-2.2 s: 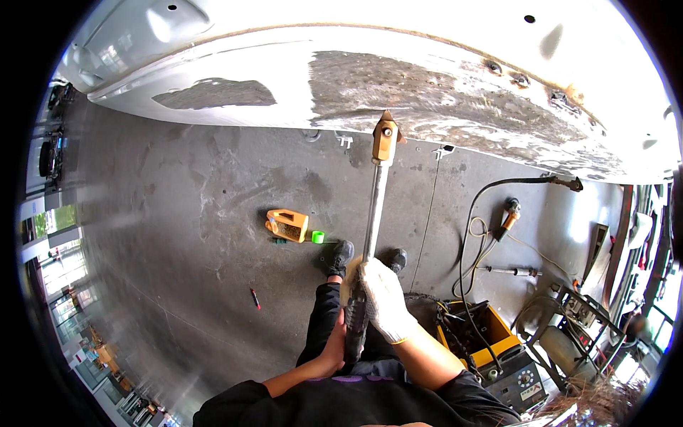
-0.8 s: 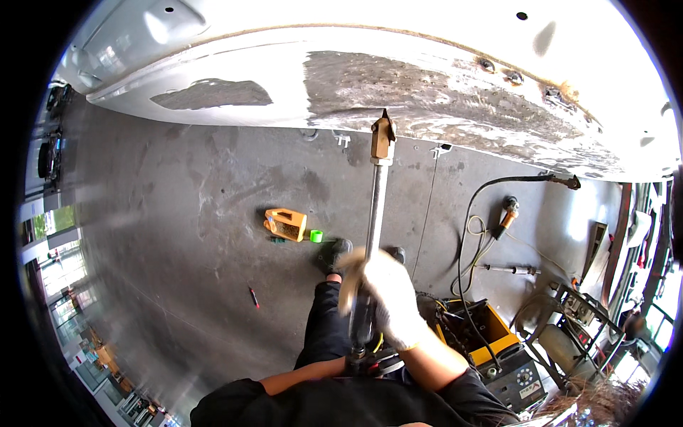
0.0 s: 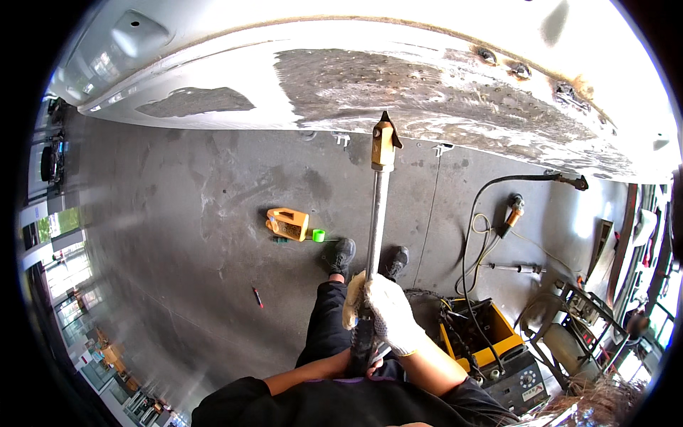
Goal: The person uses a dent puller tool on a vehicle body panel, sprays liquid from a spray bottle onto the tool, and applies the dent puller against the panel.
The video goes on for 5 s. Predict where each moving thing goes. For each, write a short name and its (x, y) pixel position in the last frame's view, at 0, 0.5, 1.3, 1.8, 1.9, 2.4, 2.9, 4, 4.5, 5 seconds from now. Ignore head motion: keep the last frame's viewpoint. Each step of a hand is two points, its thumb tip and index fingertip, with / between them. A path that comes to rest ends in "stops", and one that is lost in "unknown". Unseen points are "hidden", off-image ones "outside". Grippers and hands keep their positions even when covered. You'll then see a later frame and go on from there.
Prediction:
left hand: (373, 351)/(377, 358) (372, 350)/(376, 357) (371, 353)/(376, 362) (358, 338)/(370, 350) (354, 332)/(368, 343) (360, 337)/(369, 339) (356, 331)/(370, 338) (348, 324)/(364, 336) (362, 336)/(376, 344) (352, 327)/(372, 330)
right hand: (370, 287)/(352, 299) (368, 287)/(352, 302) (355, 300)/(344, 310) (362, 295)/(341, 304) (366, 290)/(345, 300) (372, 286)/(351, 297) (372, 285)/(349, 296) (354, 286)/(349, 298) (362, 286)/(346, 297) (373, 284)/(356, 299)

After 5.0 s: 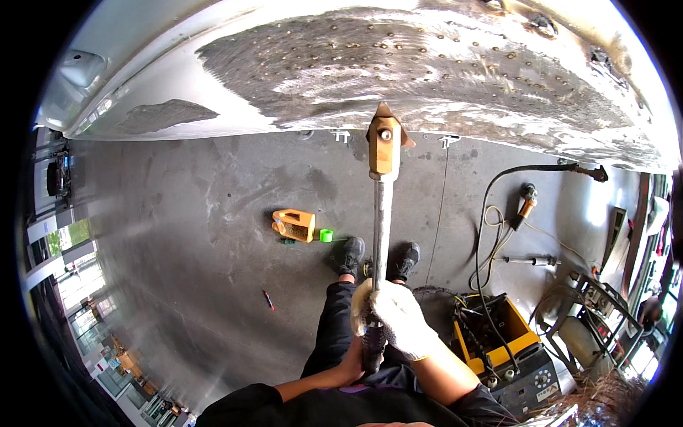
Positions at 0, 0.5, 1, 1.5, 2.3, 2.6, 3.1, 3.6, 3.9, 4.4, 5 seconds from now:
left hand: (360, 334)/(381, 336) (372, 339)/(378, 340) (356, 322)/(377, 327) (367, 332)/(379, 332) (362, 323)/(360, 308) (362, 324)/(367, 309) (361, 326)/(378, 326) (356, 328)/(376, 333) (361, 323)/(372, 317) stops
right hand: (374, 299)/(357, 312) (375, 293)/(358, 304) (363, 297)/(360, 303) (365, 298)/(351, 309) (375, 286)/(360, 293) (373, 281)/(359, 292) (363, 299)/(362, 303) (367, 300)/(355, 308) (378, 289)/(364, 297) stops

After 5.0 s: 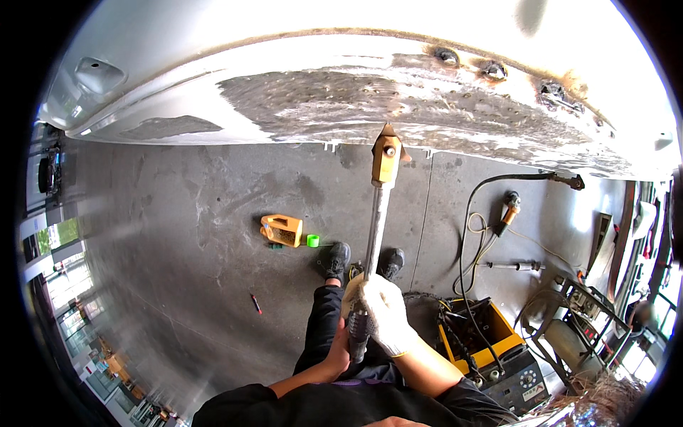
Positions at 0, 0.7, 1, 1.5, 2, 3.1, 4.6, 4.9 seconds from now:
left hand: (347, 324)/(357, 315) (352, 324)/(359, 316) (342, 326)/(347, 318) (344, 320)/(356, 315) (355, 322)/(362, 315) (365, 338)/(375, 342) (351, 318)/(353, 306) (357, 318)/(361, 308)

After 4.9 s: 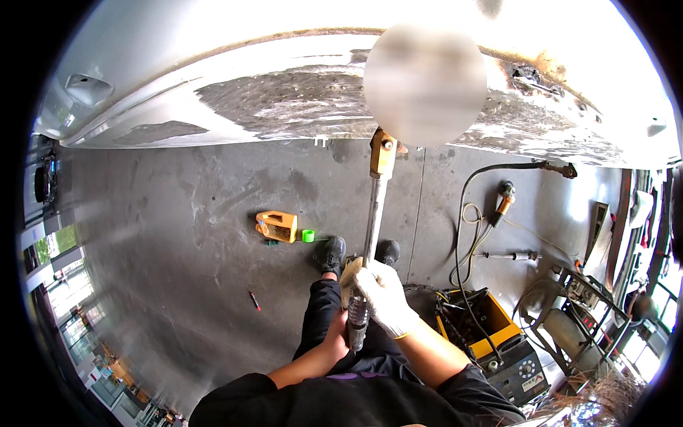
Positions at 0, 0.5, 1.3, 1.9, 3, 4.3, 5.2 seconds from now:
left hand: (352, 311)/(356, 301) (348, 315)/(359, 312) (343, 316)/(362, 318) (343, 312)/(362, 317) (349, 319)/(360, 321) (345, 315)/(362, 319) (346, 314)/(359, 312)
right hand: (356, 268)/(346, 282) (355, 284)/(351, 289) (365, 277)/(353, 291) (361, 275)/(352, 290) (372, 278)/(356, 294) (364, 275)/(352, 291) (354, 289)/(348, 269)

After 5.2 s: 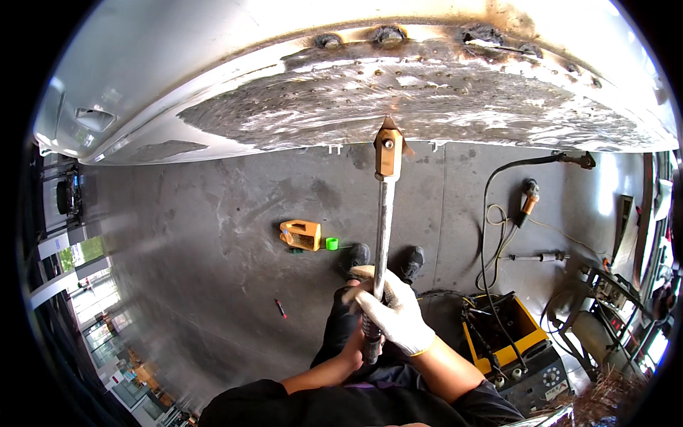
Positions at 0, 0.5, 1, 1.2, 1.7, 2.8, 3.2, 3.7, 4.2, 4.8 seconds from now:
slide hammer dent puller with brass head: (383, 240) (390, 246) (375, 260) (389, 243) (397, 238) (385, 237) (387, 243) (384, 248) (388, 240) (392, 238)
left hand: (365, 320)/(378, 319) (364, 328)/(378, 331) (362, 325)/(374, 322) (367, 318)/(374, 308) (368, 318)/(370, 303) (373, 318)/(388, 328) (375, 325)/(388, 335) (368, 321)/(382, 325) (365, 311)/(382, 315) (371, 312)/(385, 318)
right hand: (362, 295)/(357, 275) (365, 295)/(361, 298) (364, 301)/(354, 312) (374, 284)/(361, 297) (382, 279)/(367, 288) (369, 289)/(361, 257) (367, 294)/(364, 297) (377, 290)/(369, 294) (381, 281)/(374, 292) (379, 278)/(373, 281)

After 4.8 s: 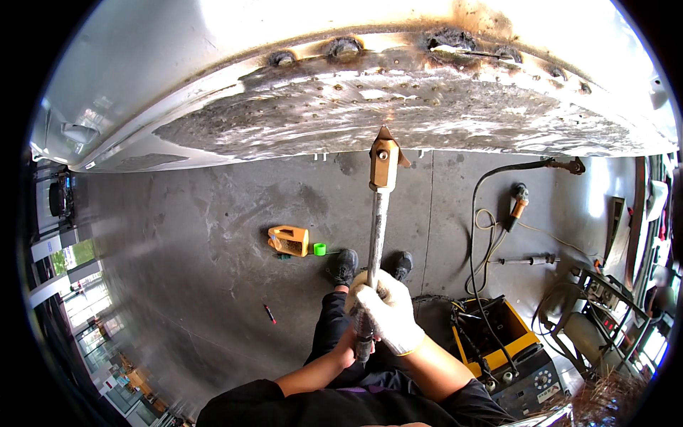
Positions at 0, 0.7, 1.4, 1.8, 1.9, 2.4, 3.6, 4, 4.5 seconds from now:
left hand: (357, 318)/(372, 324) (357, 333)/(368, 340) (356, 316)/(367, 320) (356, 311)/(368, 316) (358, 312)/(372, 319) (362, 318)/(374, 321) (357, 307)/(366, 306) (359, 306)/(370, 307) (364, 314)/(377, 323)
right hand: (360, 287)/(355, 290) (351, 299)/(343, 305) (360, 288)/(355, 300) (356, 285)/(354, 290) (359, 275)/(355, 267) (363, 293)/(358, 295) (362, 279)/(355, 289) (361, 276)/(360, 280) (363, 291)/(364, 300)

